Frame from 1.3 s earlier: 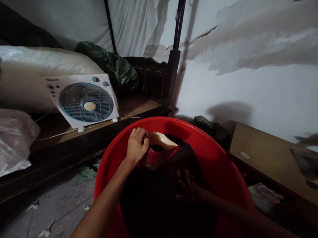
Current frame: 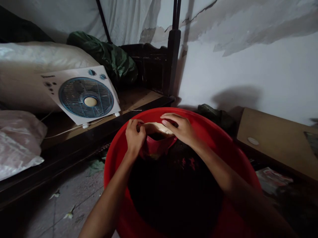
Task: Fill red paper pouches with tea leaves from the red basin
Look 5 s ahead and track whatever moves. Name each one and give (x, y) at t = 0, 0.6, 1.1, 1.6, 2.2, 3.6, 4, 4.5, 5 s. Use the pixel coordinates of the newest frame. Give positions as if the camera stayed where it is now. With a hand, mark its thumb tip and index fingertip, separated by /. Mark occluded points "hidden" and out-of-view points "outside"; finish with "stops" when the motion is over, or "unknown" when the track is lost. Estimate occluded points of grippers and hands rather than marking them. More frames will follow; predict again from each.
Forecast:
red paper pouch: (158, 141) (151, 149) (157, 144) (159, 144) stops
handful of dark tea leaves: hidden hidden hidden hidden hidden hidden hidden (190, 129) (166, 133)
right hand: (157, 119)/(154, 119) (167, 148)/(167, 154) (177, 138)/(176, 142) (179, 154)/(186, 146) (171, 162)/(170, 158) unknown

